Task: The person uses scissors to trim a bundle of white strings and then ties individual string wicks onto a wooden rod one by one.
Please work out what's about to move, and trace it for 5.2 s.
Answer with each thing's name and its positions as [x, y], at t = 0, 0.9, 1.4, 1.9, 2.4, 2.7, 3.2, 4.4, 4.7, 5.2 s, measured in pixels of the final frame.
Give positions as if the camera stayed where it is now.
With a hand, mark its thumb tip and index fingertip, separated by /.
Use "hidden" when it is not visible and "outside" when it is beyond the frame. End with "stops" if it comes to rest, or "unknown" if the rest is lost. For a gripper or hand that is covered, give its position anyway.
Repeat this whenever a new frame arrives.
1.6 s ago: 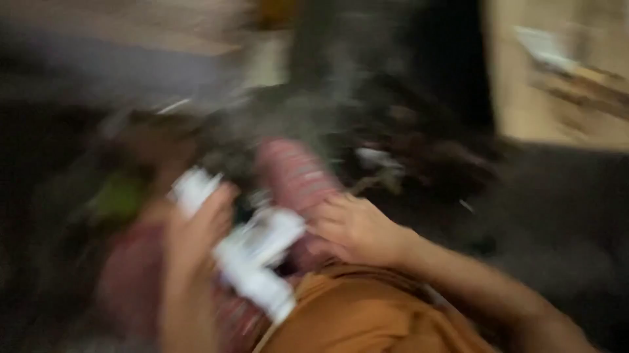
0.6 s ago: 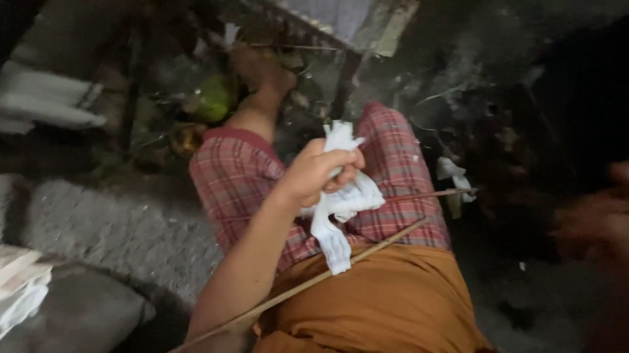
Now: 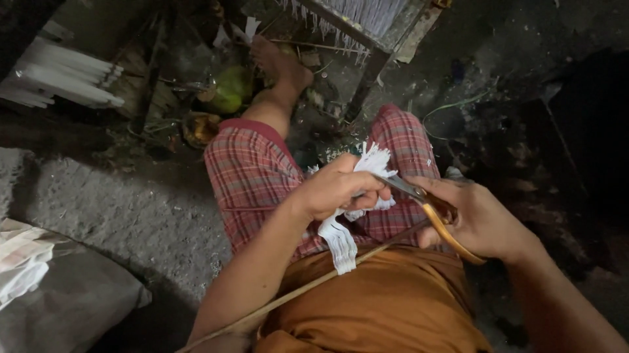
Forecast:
yellow-handled scissors: [425, 200] [413, 192] [413, 189] [413, 188] [414, 189] [416, 186] [416, 190] [414, 184] stops
left hand: [382, 184]/[381, 200] [379, 181]/[375, 200] [371, 161]/[360, 181] [373, 153]/[355, 174] [373, 157]/[357, 175] [376, 156]/[360, 175] [366, 150]/[362, 169] [369, 146]/[361, 167] [373, 152]/[366, 172] [373, 154]/[365, 176]
right hand: [418, 244]/[405, 178] [407, 243]/[405, 178] [401, 245]/[401, 171] [400, 244]/[406, 177] [402, 248]/[404, 172] [392, 230]/[402, 171] [395, 244]/[401, 167] [392, 236]/[401, 168] [389, 241]/[401, 163] [388, 239]/[400, 162]

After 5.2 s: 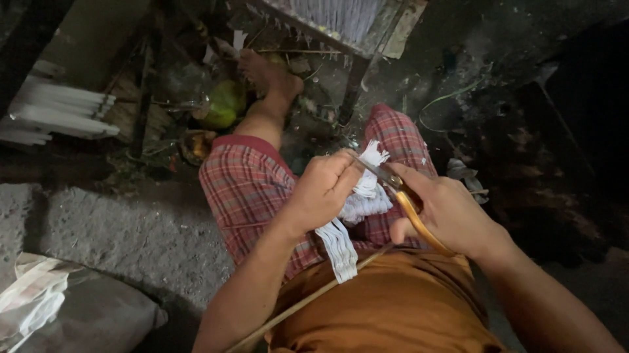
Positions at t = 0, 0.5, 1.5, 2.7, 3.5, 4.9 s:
right hand: [385, 248]/[390, 168] [381, 248]/[385, 168] [391, 242]/[397, 179] [393, 252]/[397, 174] [386, 240]/[396, 180] [380, 250]/[386, 174]

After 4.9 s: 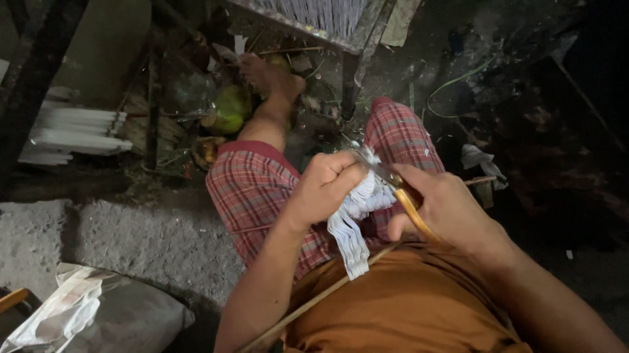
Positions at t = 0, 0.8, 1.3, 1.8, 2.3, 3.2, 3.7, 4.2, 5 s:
yellow-handled scissors: [399, 189] [398, 196] [399, 194] [399, 195] [401, 194] outside hidden hidden hidden
bundle of white string wicks: [343, 215] [340, 216] [340, 216] [340, 216] [340, 214] [339, 223] [344, 184] [313, 202] [356, 154]
long wooden rod: [295, 313] [295, 313] [295, 313] [295, 313] [295, 313] [295, 313] [295, 313] [291, 305] [311, 176]
left hand: [366, 169]/[359, 185] [360, 169]/[358, 185] [359, 171]/[363, 182] [357, 168]/[359, 179] [351, 165]/[350, 179] [345, 201]/[349, 183] [339, 112]/[337, 108] [298, 125]/[292, 118] [315, 172]/[309, 176]
right hand: [382, 249]/[384, 171] [381, 251]/[382, 182] [379, 250]/[386, 168] [380, 247]/[386, 170] [387, 250]/[393, 174] outside outside [398, 231]/[395, 221] [381, 146]/[379, 142]

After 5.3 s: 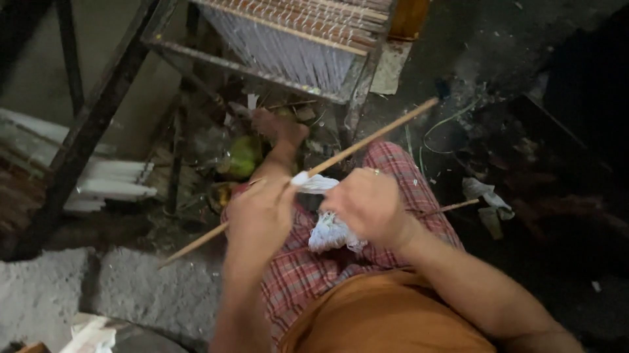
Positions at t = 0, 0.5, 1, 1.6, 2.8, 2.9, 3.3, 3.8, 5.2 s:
bundle of white string wicks: [314, 183] [304, 174] [325, 172] [322, 173] [317, 181] [317, 179] [314, 182] [321, 179] [317, 181]
long wooden rod: [303, 178] [278, 186] [285, 184] [281, 191] [280, 193] [278, 195] [278, 194] [276, 196] [268, 201]
left hand: [292, 185]/[290, 181] [305, 180]/[285, 191] [305, 175]/[299, 182] [322, 173]/[296, 199] [308, 173]/[296, 197] [307, 174]/[296, 197] [308, 174]/[293, 198] [315, 172]/[292, 201] [315, 174]/[292, 200]
right hand: [329, 202]/[335, 202] [381, 111]/[372, 117] [338, 167]/[335, 163] [349, 148]/[341, 159] [326, 177]/[326, 177] [329, 172]/[326, 172] [327, 180]/[330, 167] [351, 150]/[347, 159] [341, 162]/[340, 170]

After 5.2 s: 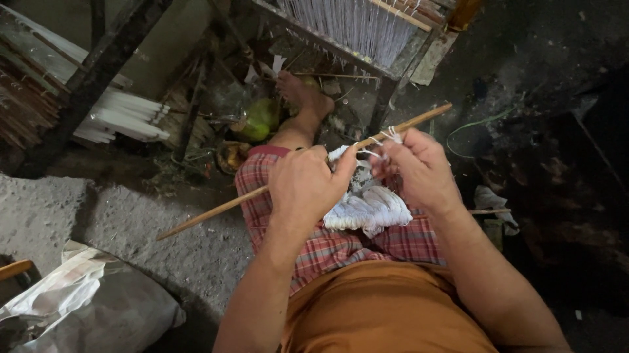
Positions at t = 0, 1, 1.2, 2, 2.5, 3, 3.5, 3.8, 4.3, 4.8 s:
bundle of white string wicks: [356, 160] [345, 161] [350, 156] [340, 158] [282, 131] [325, 107] [424, 131] [429, 129] [462, 147] [459, 160]
long wooden rod: [307, 171] [291, 171] [300, 167] [301, 159] [232, 97] [243, 55] [365, 90] [414, 92] [531, 96] [513, 109]
left hand: [359, 151]/[324, 174] [343, 151]/[322, 147] [346, 149]/[332, 138] [338, 147]/[323, 143] [263, 72]/[262, 54] [300, 13]/[301, 10] [428, 63]/[419, 62] [430, 97]/[399, 89] [491, 113]/[438, 121] [488, 117]/[433, 130]
right hand: [385, 145]/[382, 152] [400, 133]/[397, 133] [421, 130]/[405, 133] [426, 130]/[421, 135] [409, 144]/[412, 152] [382, 143]/[386, 152] [449, 66]/[432, 75] [495, 54]/[480, 62] [466, 121]/[464, 108] [463, 132]/[467, 121]

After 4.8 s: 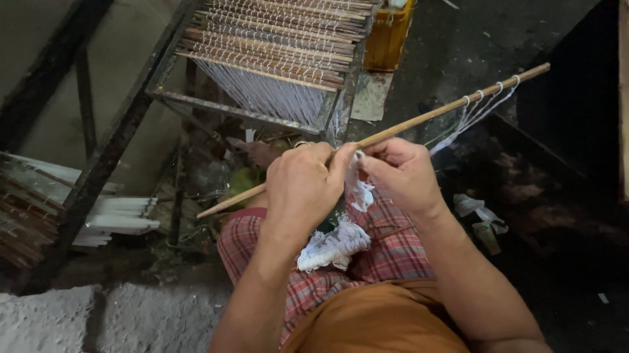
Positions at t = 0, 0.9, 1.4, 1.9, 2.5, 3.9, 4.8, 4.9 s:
bundle of white string wicks: [359, 183] [348, 189] [348, 190] [344, 192] [340, 194] [337, 191] stops
long wooden rod: [374, 139] [360, 145] [360, 146] [357, 149] [353, 149] [340, 151] [349, 150] [345, 149]
left hand: [353, 150]/[331, 166] [342, 160]/[310, 185] [339, 163]/[317, 180] [334, 163]/[314, 182] [331, 162]/[310, 182] [326, 163]/[306, 180] [332, 163]/[332, 159] [330, 162]/[327, 158]
right hand: [359, 161]/[360, 153] [350, 164]/[350, 163] [351, 160]/[350, 160] [343, 168]/[344, 166] [342, 173]/[344, 173] [377, 141]/[372, 148] [420, 138]/[420, 145] [435, 131]/[435, 138]

